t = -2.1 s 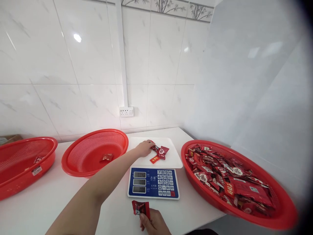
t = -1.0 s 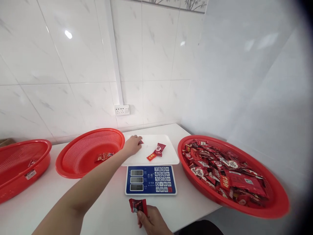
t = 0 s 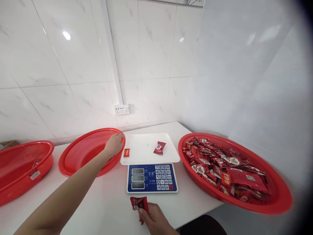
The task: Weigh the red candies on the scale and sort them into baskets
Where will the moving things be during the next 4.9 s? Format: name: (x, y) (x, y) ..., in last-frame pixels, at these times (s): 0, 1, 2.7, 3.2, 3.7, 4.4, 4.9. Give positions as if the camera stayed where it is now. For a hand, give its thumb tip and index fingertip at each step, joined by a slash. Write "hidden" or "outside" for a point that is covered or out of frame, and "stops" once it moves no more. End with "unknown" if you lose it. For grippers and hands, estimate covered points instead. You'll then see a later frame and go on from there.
dark red candy packet with black print: (139, 204) (140, 204) (148, 151) stops
maroon candy packet with round white logo: (159, 148) (161, 148) (106, 146) stops
small red and white candy: hidden hidden hidden (205, 138) (204, 133) (150, 134) (145, 143)
plain red candy packet: hidden hidden hidden hidden (203, 141) (157, 148) (157, 148)
left hand: (123, 141)/(126, 140) (159, 149)/(158, 140) (119, 177)/(121, 173) unknown
right hand: (139, 206)/(139, 223) (140, 206)/(140, 222) (184, 151)/(184, 141) (202, 139)/(202, 139) (199, 135)/(198, 134) (147, 139)/(150, 135) (149, 136)/(152, 136)

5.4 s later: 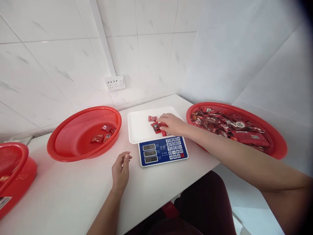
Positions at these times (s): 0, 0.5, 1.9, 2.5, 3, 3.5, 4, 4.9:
plain red candy packet: (164, 129) (167, 118) (169, 126) (166, 124) (168, 120) stops
right hand: (160, 127)/(156, 123) (166, 130)/(162, 125) (156, 116)/(154, 115) (163, 117)/(160, 118) (169, 118)/(164, 116) unknown

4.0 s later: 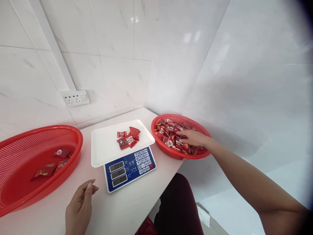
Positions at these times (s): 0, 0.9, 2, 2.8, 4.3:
red candy with pale picture: hidden hidden (182, 143) (143, 162) (113, 196)
left hand: (92, 185)/(94, 182) (94, 185)/(96, 183) (95, 185)/(96, 183) (99, 189)/(103, 184) (118, 196)/(119, 194)
right hand: (181, 142)/(177, 135) (174, 137)/(169, 133) (182, 150)/(179, 145) (145, 163)/(141, 158) (125, 182)/(124, 182)

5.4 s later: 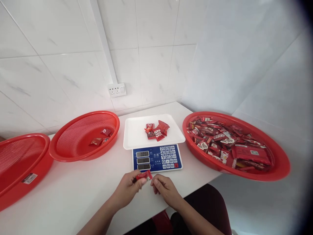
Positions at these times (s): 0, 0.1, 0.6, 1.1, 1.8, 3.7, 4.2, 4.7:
red candy with pale picture: (144, 176) (148, 156) (151, 127) hidden hidden hidden hidden hidden
red plastic mesh basket: (86, 136) (86, 136) (86, 136) (86, 136) (86, 136) (60, 198) (28, 197) outside
red plastic mesh basket with sticker: (22, 166) (22, 166) (22, 166) (22, 166) (22, 166) (22, 166) (22, 166) (83, 151)
left hand: (147, 176)/(142, 185) (145, 156)/(144, 167) (154, 125)/(152, 126) (131, 164)/(132, 160) (135, 184)/(136, 185) (58, 155)/(66, 145) unknown
right hand: (153, 179)/(152, 189) (154, 177)/(153, 185) (154, 181)/(153, 188) (153, 182)/(153, 189) (151, 184)/(152, 192) stops

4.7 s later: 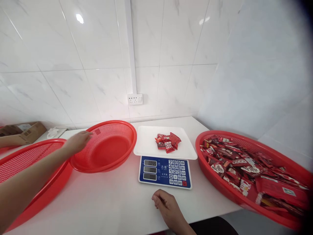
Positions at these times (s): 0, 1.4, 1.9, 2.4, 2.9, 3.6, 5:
dark red candy packet with black print: (161, 146) (161, 146) (161, 146) (161, 146) (161, 146) hidden (117, 134)
plain red candy packet: (175, 138) (173, 139) (174, 136) (127, 130) (118, 145) stops
red candy packet with large white label: (169, 146) (168, 145) (170, 129) (115, 156) stops
slim orange-red candy: (157, 140) (157, 140) (157, 140) (156, 140) (155, 140) (146, 124) (102, 147)
left hand: (92, 138)/(94, 136) (129, 170)/(133, 168) (132, 171)/(137, 171) (128, 165)/(132, 168) (130, 166)/(134, 168) (130, 166)/(134, 169) (133, 166)/(133, 165)
right hand: (154, 195)/(155, 204) (166, 147)/(170, 131) (164, 132)/(170, 133) (118, 124)/(120, 120) (152, 140)/(154, 132) (144, 127)/(146, 132) unknown

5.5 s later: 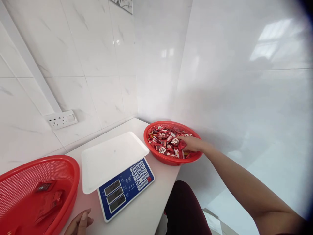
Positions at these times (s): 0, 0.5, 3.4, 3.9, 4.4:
red, pink and white candy packet: hidden (159, 135) (115, 149) stops
right hand: (184, 149)/(176, 137) (157, 131)/(156, 128) (156, 143)/(155, 141) unknown

